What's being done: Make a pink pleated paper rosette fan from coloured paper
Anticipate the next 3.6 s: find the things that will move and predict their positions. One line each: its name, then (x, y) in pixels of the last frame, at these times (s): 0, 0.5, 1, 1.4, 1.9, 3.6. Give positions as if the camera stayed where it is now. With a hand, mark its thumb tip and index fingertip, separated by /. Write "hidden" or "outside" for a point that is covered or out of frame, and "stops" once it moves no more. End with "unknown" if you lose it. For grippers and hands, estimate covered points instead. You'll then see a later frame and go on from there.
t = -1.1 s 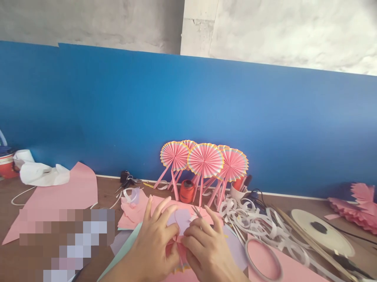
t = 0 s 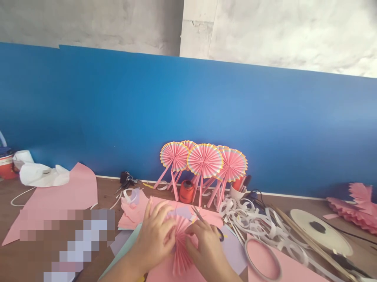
pink pleated paper rosette: (180, 240) (180, 235) (180, 233) (180, 232) (181, 230) (190, 216)
left hand: (171, 226)/(175, 229) (168, 239)/(176, 241) (169, 242)/(176, 243) (169, 241)/(176, 242) (169, 240)/(180, 238) (167, 217)/(172, 221)
right hand: (192, 235)/(186, 238) (182, 245)/(181, 241) (187, 242)/(182, 245) (187, 243)/(181, 245) (188, 242)/(184, 246) unknown

